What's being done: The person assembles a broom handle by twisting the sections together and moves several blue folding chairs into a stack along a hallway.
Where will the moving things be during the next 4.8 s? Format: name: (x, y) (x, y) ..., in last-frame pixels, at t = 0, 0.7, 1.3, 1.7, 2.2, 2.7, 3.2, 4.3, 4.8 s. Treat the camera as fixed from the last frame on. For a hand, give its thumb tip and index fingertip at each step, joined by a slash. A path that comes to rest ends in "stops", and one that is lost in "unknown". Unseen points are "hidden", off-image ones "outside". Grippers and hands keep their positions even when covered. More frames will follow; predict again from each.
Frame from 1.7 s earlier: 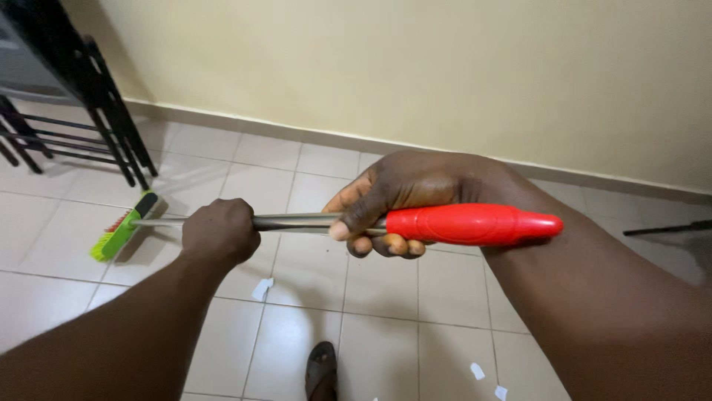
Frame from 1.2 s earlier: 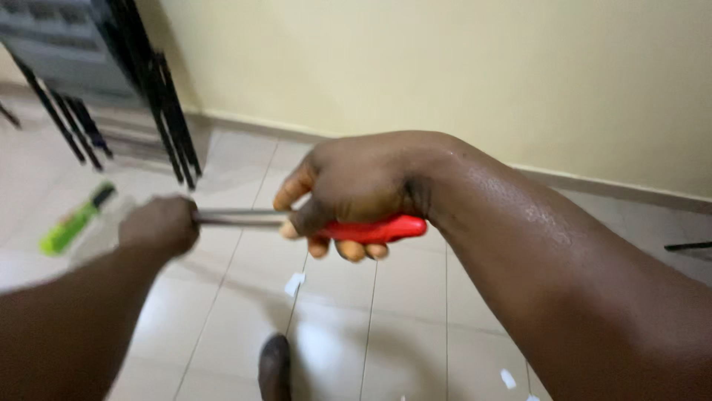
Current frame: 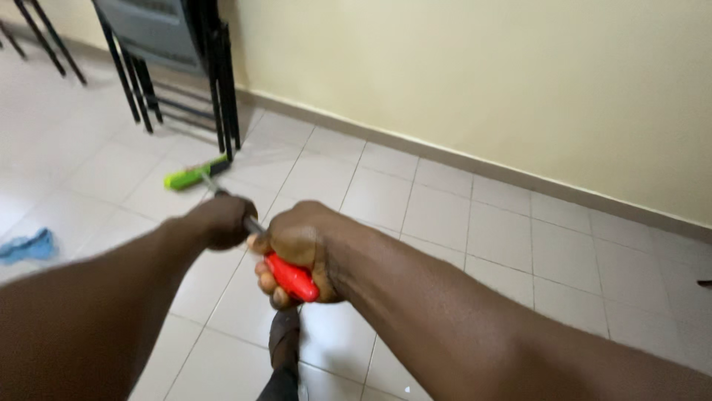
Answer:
green broom with metal pole and red grip: (253, 226) (236, 198) (259, 215) (360, 188) (442, 196) (363, 162) (414, 133) (463, 188) (452, 191)
left hand: (246, 229)/(251, 225) (214, 200)/(218, 199) (246, 236)/(231, 225) (339, 201)/(331, 195) (403, 201)/(394, 205) (343, 177)/(330, 173) (391, 143)/(384, 143) (437, 191)/(435, 193) (423, 193)/(415, 194)
right hand: (258, 233)/(252, 252) (271, 216)/(273, 203) (294, 224)/(286, 223) (408, 196)/(403, 192) (538, 188)/(530, 193) (422, 157)/(416, 158) (500, 119)/(498, 130) (517, 199)/(526, 207) (521, 200)/(511, 203)

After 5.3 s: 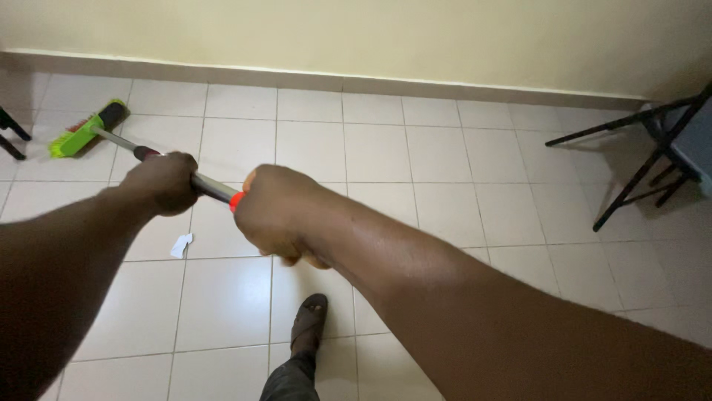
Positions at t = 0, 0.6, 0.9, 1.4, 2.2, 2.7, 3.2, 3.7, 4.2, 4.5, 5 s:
green broom with metal pole and red grip: (208, 186) (251, 197) (273, 210) (168, 199) (241, 117) (203, 125) (212, 105) (225, 64) (193, 21) outside outside
left hand: (201, 188)/(187, 183) (249, 208)/(235, 197) (248, 222)/(247, 216) (167, 200)/(157, 196) (238, 188)/(234, 178) (194, 137)/(188, 136) (221, 120)/(220, 122) (217, 88)/(225, 92) (191, 47)/(182, 51) (172, 26)/(163, 27) (162, 5)/(150, 8)
right hand: (266, 224)/(248, 222) (308, 239)/(322, 256) (326, 223)/(342, 216) (178, 248)/(194, 241) (314, 81)/(328, 78) (225, 125)/(232, 122) (211, 93)/(210, 93) (250, 13)/(292, 43) outside outside outside

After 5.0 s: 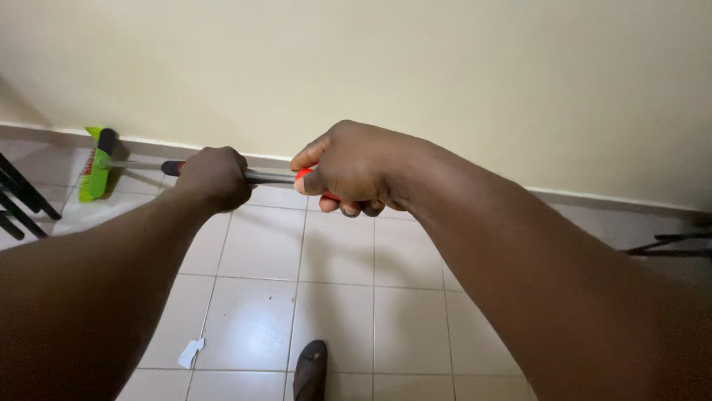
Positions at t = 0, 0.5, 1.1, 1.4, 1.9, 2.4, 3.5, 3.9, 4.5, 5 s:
green broom with metal pole and red grip: (257, 177) (285, 200) (273, 243) (270, 258) (268, 261) (276, 317) (226, 365) (243, 392) (289, 358) (271, 244)
left hand: (249, 187)/(237, 188) (272, 202)/(265, 204) (277, 233)/(268, 230) (273, 243)/(264, 240) (262, 242)/(255, 244) (272, 289)/(267, 289) (238, 335)/(231, 329) (258, 351)/(261, 340) (302, 327)/(315, 311) (273, 238)/(266, 237)
right hand: (298, 187)/(297, 172) (315, 219)/(313, 210) (291, 285)/(291, 271) (298, 308)/(293, 293) (286, 313)/(291, 305) (294, 388)/(305, 368) outside outside outside (299, 276)/(313, 271)

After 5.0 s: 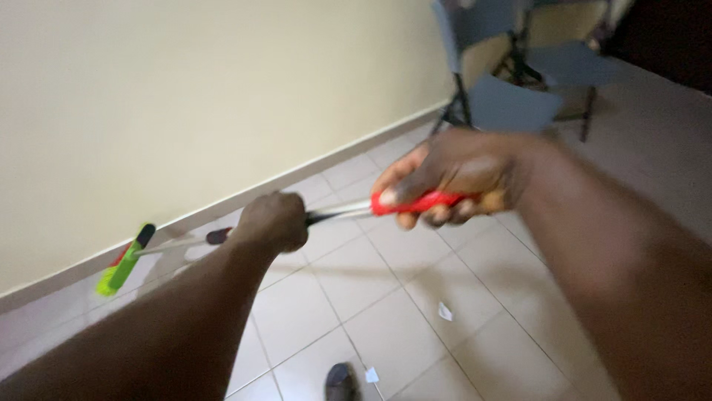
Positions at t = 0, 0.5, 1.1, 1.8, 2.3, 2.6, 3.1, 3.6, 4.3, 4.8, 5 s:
green broom with metal pole and red grip: (318, 216) (282, 227) (213, 203) (310, 214) (347, 199) (334, 214) (320, 248) (354, 258) (430, 287) (530, 330) (595, 366)
left hand: (302, 226)/(293, 231) (256, 247)/(247, 249) (217, 221)/(193, 230) (315, 223)/(288, 233) (326, 216)/(319, 223) (312, 226)/(306, 232) (301, 256)/(292, 259) (334, 264)/(328, 267) (402, 290)/(398, 290) (485, 325)/(483, 321) (549, 352)/(537, 342)
right hand: (388, 193)/(384, 199) (351, 205)/(341, 209) (256, 172)/(243, 179) (355, 191)/(344, 196) (400, 167)/(386, 180) (387, 183)/(370, 195) (366, 230)/(347, 232) (399, 245)/(385, 249) (495, 283)/(471, 287) (625, 349)/(586, 350) outside

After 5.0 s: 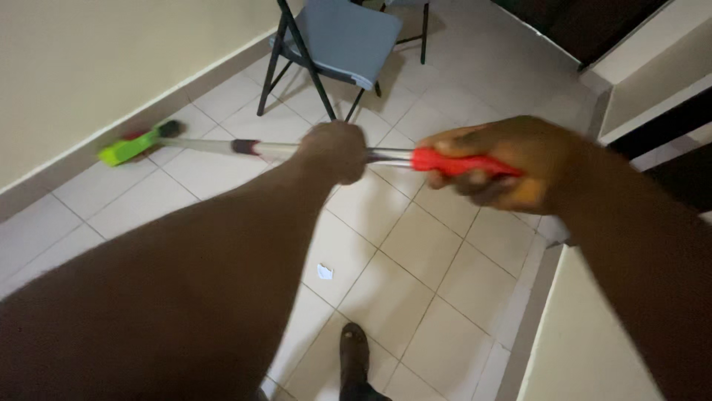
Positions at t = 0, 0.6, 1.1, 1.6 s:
green broom with metal pole and red grip: (376, 156) (407, 164) (328, 130) (283, 149)
left hand: (352, 163)/(346, 160) (385, 165)/(379, 159) (323, 135)/(318, 132) (269, 167)/(270, 144)
right hand: (445, 141)/(424, 159) (430, 168)/(425, 184) (344, 127)/(337, 138) (316, 129)/(324, 146)

